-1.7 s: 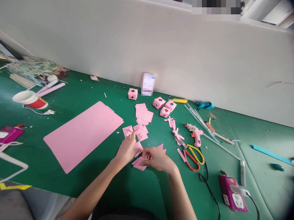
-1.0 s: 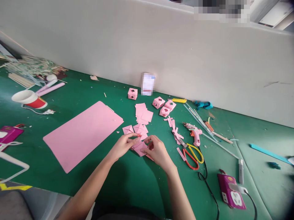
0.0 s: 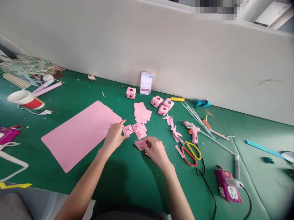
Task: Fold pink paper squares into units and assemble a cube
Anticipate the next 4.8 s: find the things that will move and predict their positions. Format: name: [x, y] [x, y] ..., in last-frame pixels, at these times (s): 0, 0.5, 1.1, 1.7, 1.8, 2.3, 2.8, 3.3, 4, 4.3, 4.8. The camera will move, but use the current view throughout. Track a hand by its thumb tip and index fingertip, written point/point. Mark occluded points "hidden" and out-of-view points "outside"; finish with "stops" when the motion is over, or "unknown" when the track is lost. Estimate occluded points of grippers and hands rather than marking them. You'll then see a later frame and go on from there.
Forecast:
stack of folded pink paper units: [141, 145] [138, 144] [138, 142] [145, 140] [146, 139] [150, 134] [150, 136] [149, 132] [148, 131] [144, 129] [148, 128]
left hand: [127, 134]/[126, 121] [130, 136]/[132, 124] [132, 144]/[137, 131] [137, 133]/[132, 115] [137, 134]/[132, 115] [142, 140]/[143, 124] [142, 136]/[141, 119] [141, 137]/[140, 118] [141, 135]/[141, 118] [141, 134]/[139, 121] [144, 131]/[138, 120]
right hand: [144, 145]/[142, 146] [140, 143]/[141, 144] [139, 141]/[141, 138] [147, 140]/[147, 140] [147, 139]/[148, 138] [150, 133]/[152, 131] [149, 134]/[151, 133] [150, 131]/[151, 130] [149, 130]/[150, 131] [145, 127]/[145, 128] [149, 127]/[148, 127]

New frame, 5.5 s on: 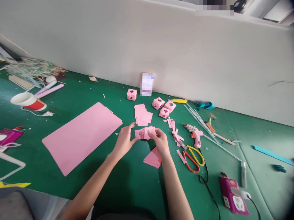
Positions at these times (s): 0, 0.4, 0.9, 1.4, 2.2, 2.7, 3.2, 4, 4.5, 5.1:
stack of folded pink paper units: [146, 133] [143, 136] [146, 132] [145, 138] [145, 142] [145, 142] [147, 142] [146, 143] stops
left hand: [137, 137]/[135, 124] [137, 139]/[139, 126] [142, 134]/[139, 126] [144, 140]/[143, 129] [146, 141]/[144, 129] [147, 135]/[144, 126] [151, 139]/[145, 127] [152, 140]/[147, 129] [152, 139]/[146, 128] [146, 139]/[144, 125]
right hand: [148, 131]/[149, 131] [143, 136]/[144, 136] [147, 130]/[148, 128] [148, 141]/[145, 129] [136, 150]/[146, 127] [137, 153]/[154, 127] [161, 135]/[158, 126] [143, 156]/[144, 135] [140, 152]/[143, 133] [143, 146]/[146, 136]

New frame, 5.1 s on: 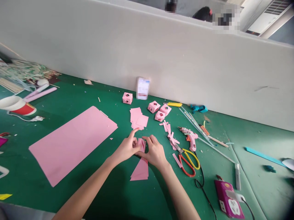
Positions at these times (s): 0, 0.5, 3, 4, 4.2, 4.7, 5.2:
stack of folded pink paper units: [141, 145] [137, 139] [139, 141] stops
stack of pink paper triangles: [141, 170] [141, 170] [142, 174] [142, 169] [142, 170] [142, 167] [145, 176]
single folded pink paper triangle: hidden hidden hidden [146, 172] [146, 172] [153, 156] [164, 149]
left hand: [141, 144]/[140, 129] [135, 138]/[129, 123] [122, 193]/[124, 177] [145, 167]/[145, 150] [145, 166]/[144, 150] [144, 166]/[146, 154] [151, 173]/[150, 149]
right hand: [139, 150]/[142, 140] [137, 146]/[138, 133] [148, 161]/[149, 158] [146, 162]/[151, 150] [146, 162]/[153, 151] [151, 161]/[155, 149] [165, 143]/[164, 139]

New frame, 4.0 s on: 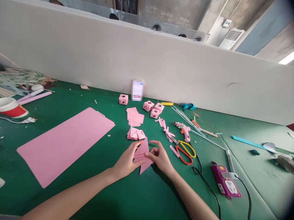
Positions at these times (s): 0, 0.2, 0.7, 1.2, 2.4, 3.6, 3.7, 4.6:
single folded pink paper triangle: [146, 164] [146, 164] [151, 147] [161, 135] [141, 110] [146, 113] [146, 114] [149, 113]
left hand: [145, 159]/[143, 143] [144, 157]/[143, 143] [143, 157]/[144, 145] [151, 159]/[148, 139] [145, 105]/[146, 100] [152, 117]/[151, 101] [153, 118]/[152, 102] [155, 115]/[153, 108]
right hand: [145, 153]/[149, 143] [145, 152]/[151, 144] [150, 150]/[153, 141] [161, 129]/[160, 128] [145, 121]/[141, 115] [150, 111]/[148, 112] [150, 110]/[149, 113] [153, 109]/[151, 111]

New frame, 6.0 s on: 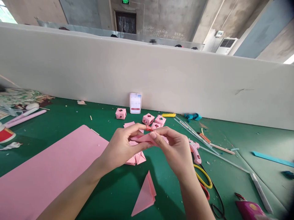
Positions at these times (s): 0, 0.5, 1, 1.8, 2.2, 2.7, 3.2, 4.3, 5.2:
single folded pink paper triangle: [146, 139] [146, 134] [143, 133] [144, 135] [143, 129] [143, 129] [141, 125] [142, 124] [147, 133]
left hand: [154, 143]/[151, 130] [152, 139]/[145, 124] [152, 139]/[145, 124] [151, 140]/[146, 128] [148, 134]/[137, 117] [147, 134]/[135, 113] [146, 132]/[133, 113] [147, 133]/[135, 113] [148, 136]/[134, 110]
right hand: [150, 132]/[149, 136] [147, 135]/[147, 135] [149, 133]/[148, 136] [149, 134]/[148, 136] [144, 137]/[147, 135] [146, 135]/[149, 139] [150, 133]/[152, 136] [155, 128]/[153, 130] [148, 133]/[147, 129]

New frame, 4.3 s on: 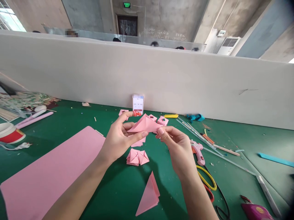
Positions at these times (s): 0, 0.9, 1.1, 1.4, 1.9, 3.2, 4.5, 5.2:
single folded pink paper triangle: [145, 125] [151, 134] [150, 136] [151, 137] [151, 135] [152, 137] [153, 134] [153, 139]
left hand: [150, 134]/[138, 114] [152, 137]/[138, 112] [152, 138]/[139, 113] [149, 134]/[136, 113] [145, 127]/[131, 108] [147, 130]/[136, 113] [138, 120]/[132, 106] [147, 130]/[135, 110]
right hand: [158, 129]/[156, 131] [151, 133]/[150, 129] [152, 134]/[152, 136] [152, 134]/[153, 134] [153, 133]/[154, 132] [153, 132]/[153, 132] [158, 130]/[159, 127] [155, 131]/[154, 132]

